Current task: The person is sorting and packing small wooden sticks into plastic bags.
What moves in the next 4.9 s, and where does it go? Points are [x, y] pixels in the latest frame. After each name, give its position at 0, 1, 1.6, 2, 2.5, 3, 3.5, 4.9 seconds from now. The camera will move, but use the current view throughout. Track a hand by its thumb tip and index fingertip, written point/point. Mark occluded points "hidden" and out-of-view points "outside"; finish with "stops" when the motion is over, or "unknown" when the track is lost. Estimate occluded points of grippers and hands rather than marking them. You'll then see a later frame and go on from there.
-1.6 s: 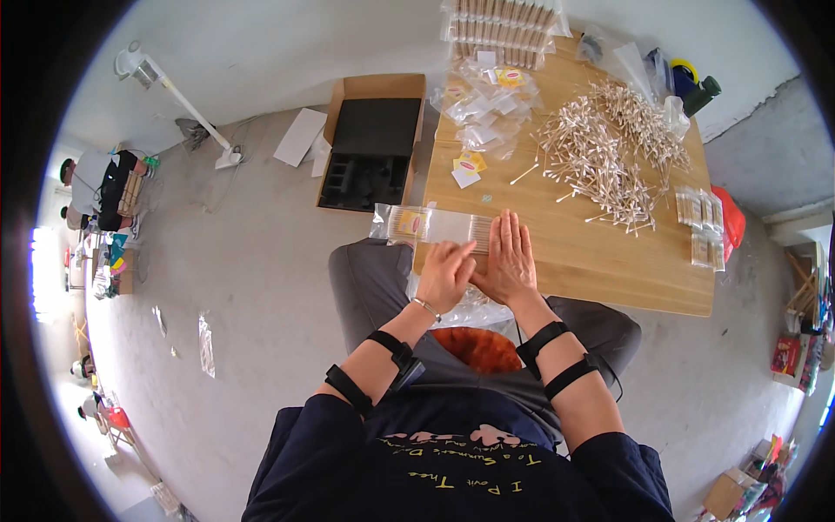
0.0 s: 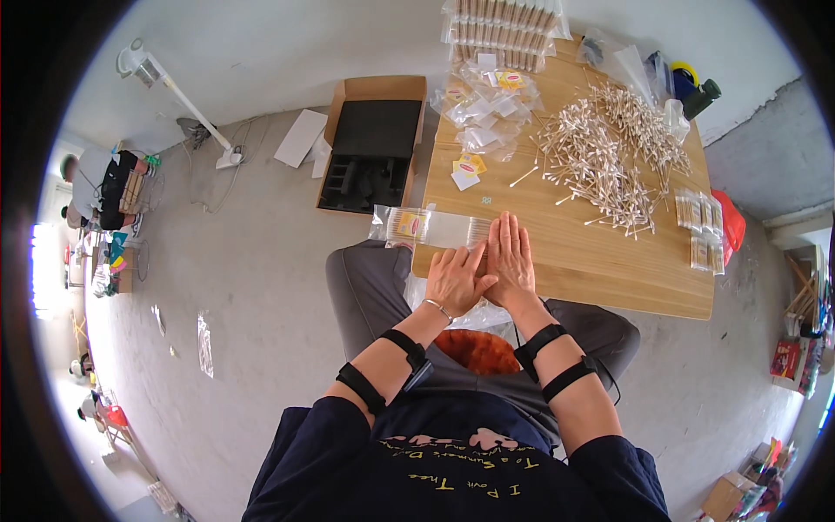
bunch of wooden cotton swabs: [484, 235] [484, 235] [485, 234] [484, 235] [481, 240] [479, 243] [472, 251] [458, 234]
left hand: [498, 277]/[480, 242] [497, 260]/[480, 232] [493, 253]/[481, 227] [492, 252]/[481, 227] [476, 224]/[475, 213] [465, 230]/[463, 208] [461, 230]/[465, 209] unknown

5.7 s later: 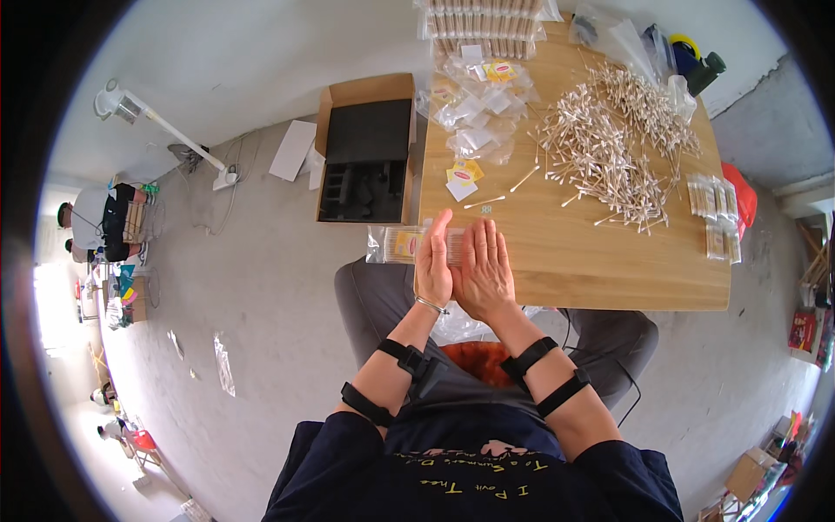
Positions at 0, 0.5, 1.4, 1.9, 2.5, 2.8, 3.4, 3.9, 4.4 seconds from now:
clear plastic bag with yellow label: [395, 244] [407, 244] [418, 245] [411, 245] [410, 246] [410, 245] [402, 244] stops
bunch of wooden cotton swabs: [457, 245] [447, 246] [437, 245] [439, 246] [411, 247] [410, 244] stops
single wooden cotton swab: [484, 201] [484, 201] [484, 201] [484, 201] [484, 201] [484, 201] [500, 222] [512, 261] [514, 261]
left hand: [434, 234]/[446, 212] [407, 236]/[392, 209] [399, 233]/[396, 213] [376, 227]/[389, 207] [381, 231]/[395, 209] [385, 226]/[398, 209] [475, 248]/[475, 223] [496, 265]/[500, 262] [497, 263]/[500, 260]
right hand: [453, 267]/[473, 228] [445, 268]/[463, 228] [424, 266]/[444, 223] [454, 229]/[474, 195] [421, 230]/[435, 200] [413, 236]/[428, 199] [497, 229]/[498, 222] [617, 224]/[642, 207] [549, 239]/[575, 214]

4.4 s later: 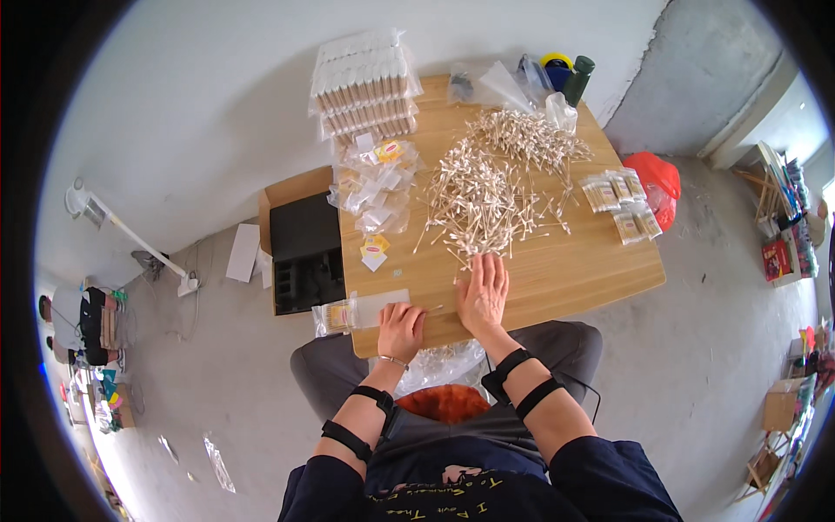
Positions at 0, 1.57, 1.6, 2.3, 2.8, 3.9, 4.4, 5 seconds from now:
bunch of wooden cotton swabs: [480, 261] [452, 274] [449, 276] [425, 301] [421, 304] [433, 296] [424, 295] [419, 299]
left hand: [421, 315]/[423, 312] [430, 317]/[430, 313] [431, 317]/[430, 313] [432, 319]/[393, 284] [429, 317]/[406, 283] [435, 316]/[419, 288] [432, 318]/[405, 284] [429, 317]/[401, 284]
right hand: [462, 282]/[479, 254] [444, 282]/[443, 278] [442, 286]/[440, 281] [439, 287]/[435, 281] [430, 302]/[425, 295] [456, 261]/[454, 254] [428, 291]/[424, 287] [431, 298]/[427, 292]

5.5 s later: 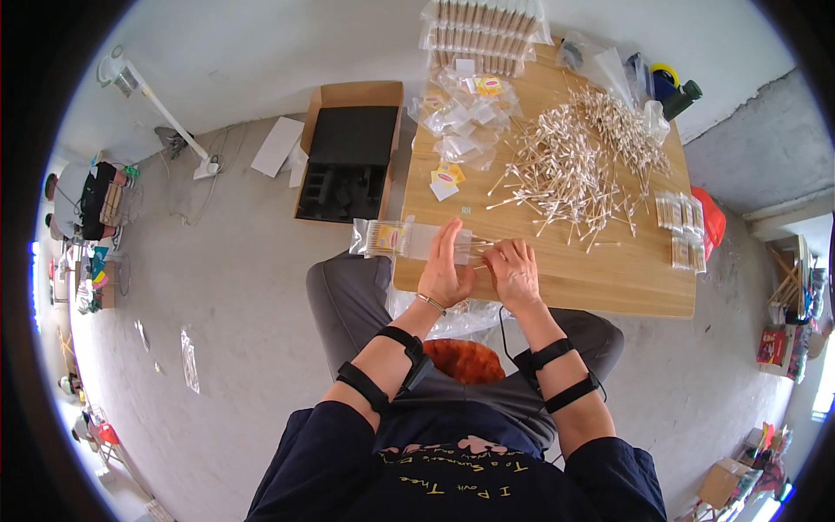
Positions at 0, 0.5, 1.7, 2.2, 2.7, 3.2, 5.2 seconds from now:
bunch of wooden cotton swabs: [479, 251] [477, 248] [467, 253] [466, 253] [465, 250] [473, 248] [461, 249]
left hand: [466, 265]/[459, 222] [455, 257]/[450, 218] [453, 246]/[447, 220] [453, 238]/[452, 215] [447, 237]/[449, 214] [445, 234]/[448, 211] [437, 237]/[439, 214]
right hand: [488, 263]/[488, 256] [484, 262]/[501, 228] [460, 273]/[476, 238] unknown

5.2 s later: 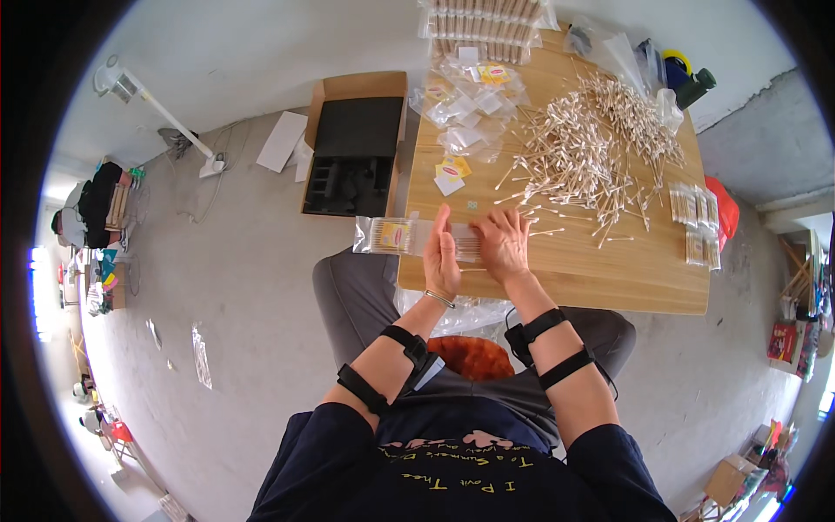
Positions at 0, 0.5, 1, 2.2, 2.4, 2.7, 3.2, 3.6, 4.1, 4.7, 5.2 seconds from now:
bunch of wooden cotton swabs: [467, 244] [483, 246] [487, 249] [470, 248] stops
left hand: [442, 233]/[444, 208] [476, 240]/[474, 217] [482, 244]/[481, 222] [449, 231]/[458, 212] [440, 230]/[452, 210] [441, 223]/[455, 205] [441, 226]/[456, 207] [442, 226]/[456, 207] [440, 227]/[453, 208] [435, 226]/[448, 208] [434, 229]/[439, 204]
right hand: [487, 228]/[483, 219] [521, 237]/[514, 223] [496, 233]/[493, 223] [487, 239]/[485, 220] [477, 254]/[487, 219] [468, 264]/[486, 219] [452, 273]/[475, 232] [457, 262]/[476, 226] [485, 238]/[490, 206] [511, 239]/[520, 215] [495, 216]/[496, 214]

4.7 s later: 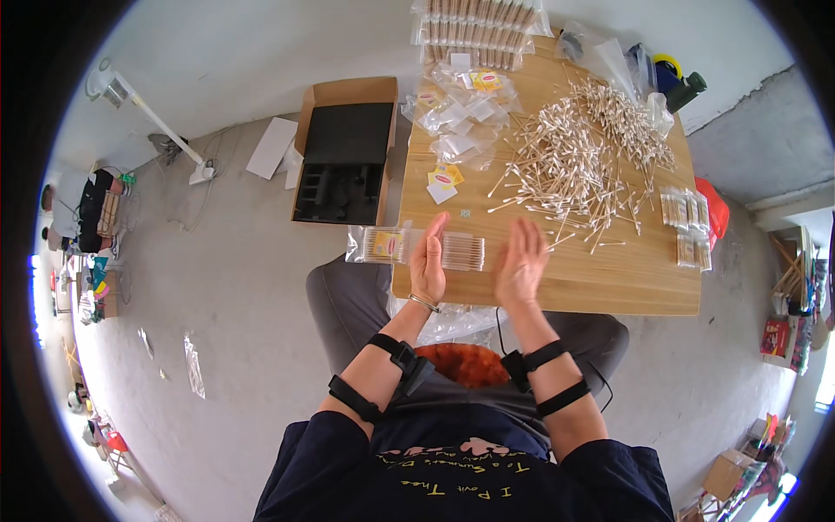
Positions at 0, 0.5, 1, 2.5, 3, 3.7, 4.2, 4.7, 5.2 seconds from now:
left hand: [430, 234]/[442, 215] [429, 237]/[434, 212] [436, 236]/[440, 212] [437, 234]/[443, 213] [434, 235]/[444, 213] [438, 242]/[444, 226] [466, 296]/[458, 263] [473, 293]/[457, 256] [475, 288]/[456, 253]
right hand: [506, 246]/[514, 223] [489, 224]/[490, 221] [515, 249]/[512, 237] [485, 235]/[481, 217] [476, 255]/[486, 224] [442, 278]/[474, 231] [454, 276]/[474, 228] unknown

